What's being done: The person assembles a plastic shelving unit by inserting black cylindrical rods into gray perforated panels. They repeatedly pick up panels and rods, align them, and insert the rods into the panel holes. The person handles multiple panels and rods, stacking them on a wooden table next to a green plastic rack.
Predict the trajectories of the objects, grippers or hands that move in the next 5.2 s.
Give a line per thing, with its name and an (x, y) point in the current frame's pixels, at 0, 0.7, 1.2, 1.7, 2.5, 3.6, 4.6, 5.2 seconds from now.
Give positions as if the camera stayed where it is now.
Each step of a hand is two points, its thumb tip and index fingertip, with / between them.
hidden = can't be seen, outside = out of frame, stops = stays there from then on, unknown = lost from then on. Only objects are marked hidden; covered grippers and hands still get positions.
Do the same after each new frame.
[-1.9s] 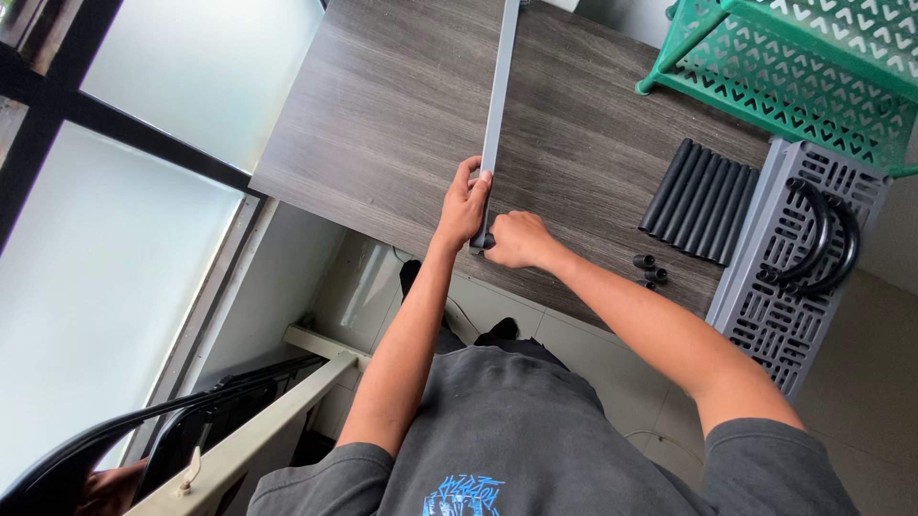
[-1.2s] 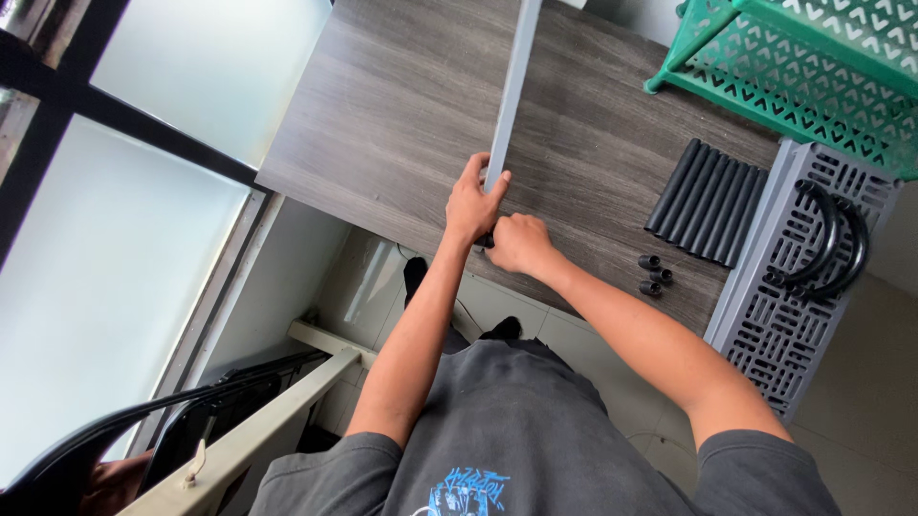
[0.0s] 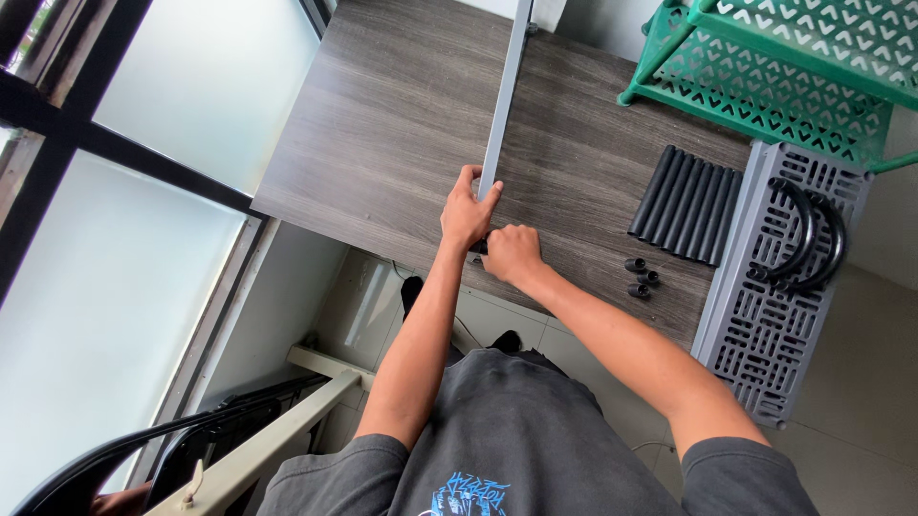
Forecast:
gray perforated shelf panel: (505, 97) (479, 117) (508, 109) (462, 137) (505, 168) (467, 62) (456, 17) (433, 13)
short black connector foot: (483, 245) (564, 245) (596, 283) (613, 283) stops
left hand: (499, 186)/(483, 178) (468, 182)/(456, 171) (485, 195)/(472, 180) (444, 249)/(435, 220) (337, 175)/(323, 169) (348, 84)/(325, 74) (384, 86)/(378, 51) (435, 104)/(443, 75)
right hand: (488, 254)/(496, 251) (555, 239)/(554, 245) (590, 280)/(604, 280) (558, 279)/(562, 274) (547, 217)/(546, 209) (499, 125)/(490, 125) (480, 86)/(468, 90) (515, 153)/(515, 149)

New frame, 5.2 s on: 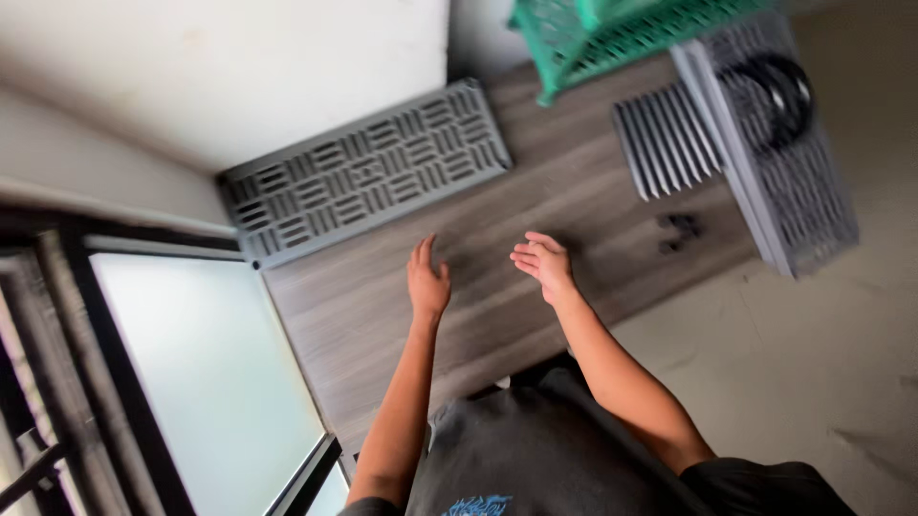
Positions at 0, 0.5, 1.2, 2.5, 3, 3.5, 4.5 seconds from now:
black curved handle: (800, 95) (800, 95) (831, 112) (701, 187) (665, 166) (670, 127) (686, 130)
black curved handle: (775, 103) (775, 103) (775, 103) (812, 155) (797, 150) (813, 150) (691, 157)
left hand: (442, 261)/(431, 234) (585, 277)/(584, 258) (725, 248)/(727, 231) (715, 259)/(713, 243) (709, 218)/(695, 210) (712, 175)/(696, 166) (620, 177)/(607, 155)
right hand: (533, 244)/(527, 236) (683, 264)/(676, 255) (834, 164)/(853, 159) (818, 207)/(816, 208) (792, 201)/(794, 201) (794, 199)/(799, 199) (707, 197)/(713, 192)

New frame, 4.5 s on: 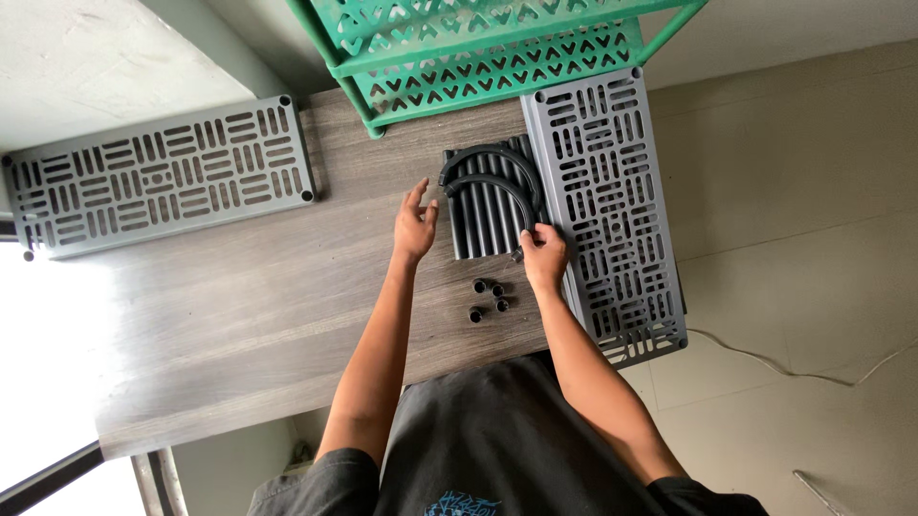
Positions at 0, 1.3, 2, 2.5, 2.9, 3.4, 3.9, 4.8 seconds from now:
gray perforated shelf panel: (610, 215) (618, 230) (622, 248) (471, 331) (376, 281) (286, 259) (192, 218) (189, 168)
left hand: (434, 203)/(425, 179) (600, 313)/(581, 294) (578, 366)/(561, 332) (376, 419)/(352, 392) (309, 432)/(317, 421) (223, 353)/(234, 356) (126, 286)/(130, 285) (139, 225)/(155, 237)
right hand: (524, 232)/(534, 227) (681, 283)/(684, 272) (674, 313)/(666, 303) (524, 343)/(513, 328) (413, 320)/(409, 297) (328, 295)/(325, 276) (307, 228)/(297, 228) (297, 193)/(298, 199)

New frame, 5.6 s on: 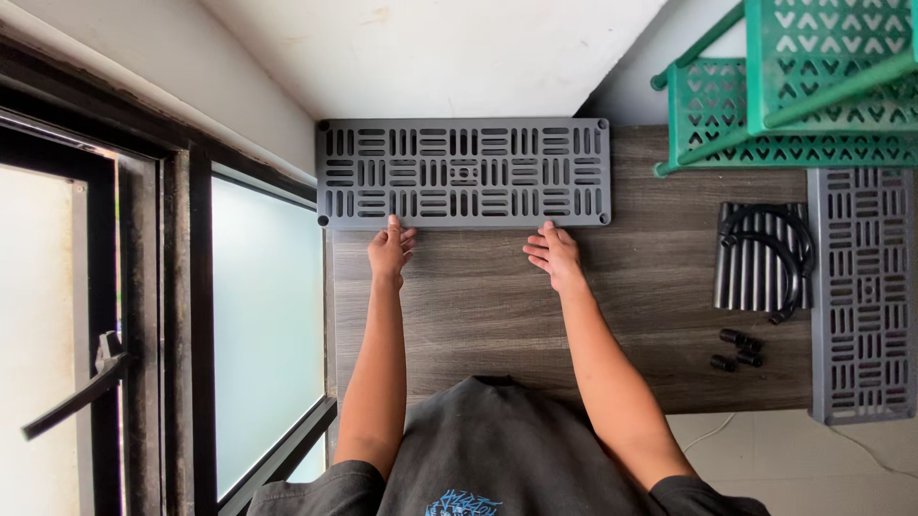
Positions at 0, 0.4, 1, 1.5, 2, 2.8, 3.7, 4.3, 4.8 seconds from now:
gray perforated shelf panel: (463, 173) (428, 195) stops
gray perforated shelf panel: (866, 294) (866, 294) (866, 294) (821, 297) (856, 338) (766, 390) (540, 434) (506, 393) (493, 364)
left hand: (393, 216)/(405, 231) (451, 249)/(456, 250) (638, 335)/(644, 334) (732, 408)/(737, 407) (759, 455)/(760, 449) (813, 485)/(788, 458) (548, 444)/(539, 434) (505, 369)/(497, 355) (541, 360)/(529, 333)
right hand: (548, 223)/(537, 231) (577, 268)/(571, 265) (729, 358)/(724, 353) (844, 430)/(863, 442) (907, 476)/(899, 460) outside/(905, 470) (681, 435)/(680, 425) (635, 346)/(624, 344) (627, 318)/(616, 321)

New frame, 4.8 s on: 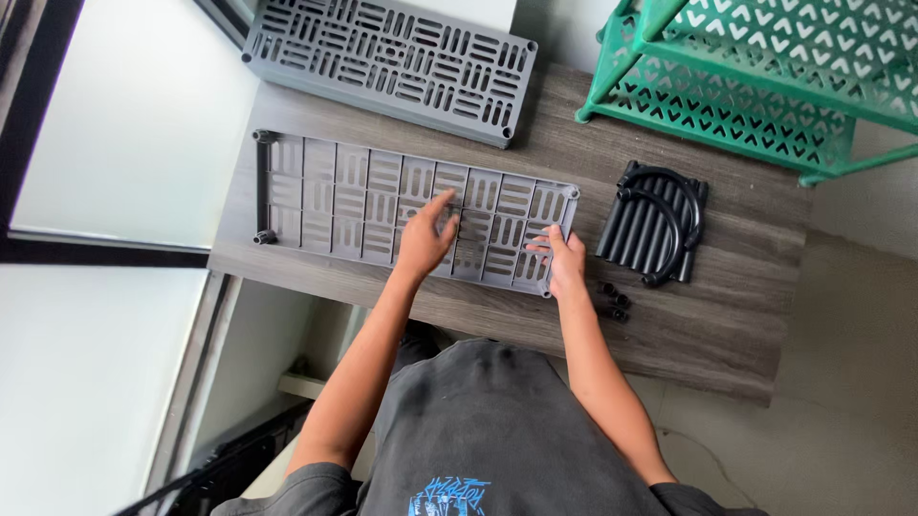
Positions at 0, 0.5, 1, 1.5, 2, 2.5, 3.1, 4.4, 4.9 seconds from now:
gray perforated shelf panel: (409, 209) (418, 205) (422, 193) (421, 196) (425, 209) (425, 209) (431, 193) (437, 184) (437, 184)
short black connector foot: (605, 313) (605, 313) (605, 313) (594, 303) (576, 302) (574, 255) (588, 198) (572, 178) (572, 174)
left hand: (456, 218)/(451, 189) (438, 279)/(450, 242) (438, 256)/(454, 251) (446, 255)/(448, 237) (497, 291)/(500, 277) (482, 255)/(486, 241) (498, 229)/(512, 188) stops
right hand: (555, 224)/(545, 228) (548, 233)/(541, 238) (542, 237)/(559, 223) (586, 310)/(604, 298) (577, 313)/(585, 299) (597, 250)/(583, 245) (579, 202)/(591, 185) (565, 185)/(570, 169) (566, 183)/(570, 166)

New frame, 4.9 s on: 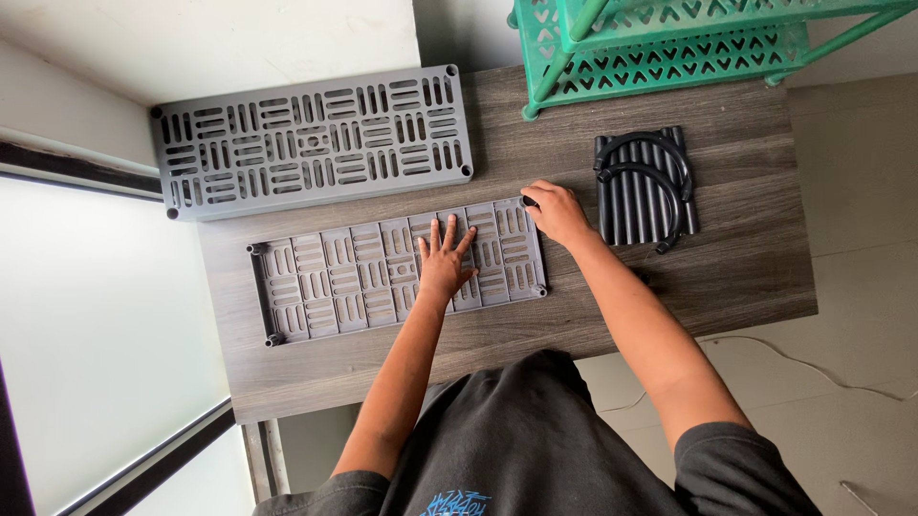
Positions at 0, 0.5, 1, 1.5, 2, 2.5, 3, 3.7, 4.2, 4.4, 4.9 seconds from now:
gray perforated shelf panel: (402, 269) (399, 271) (398, 270) (395, 278) (405, 305) (412, 305) (415, 285) stops
short black connector foot: (529, 201) (530, 201) (526, 201) (546, 225) stops
short black connector foot: (617, 287) (617, 287) (617, 287) (617, 287) (623, 296) (591, 301) (562, 304) (556, 298) (558, 302) (554, 300) (564, 292)
left hand: (476, 274)/(473, 227) (475, 276)/(472, 229) (474, 274)/(471, 228) (464, 274)/(463, 229) (479, 314)/(468, 283) (483, 330)/(475, 297) (476, 324)/(479, 289) stops
right hand: (526, 209)/(523, 190) (528, 207)/(525, 189) (525, 209)/(523, 192) (634, 278)/(645, 265) (612, 297)/(616, 282) (596, 297)/(591, 288) (562, 310)/(558, 296) (558, 304)/(550, 293) (560, 306)/(554, 293) (556, 305)/(548, 295) (564, 295)/(561, 280)

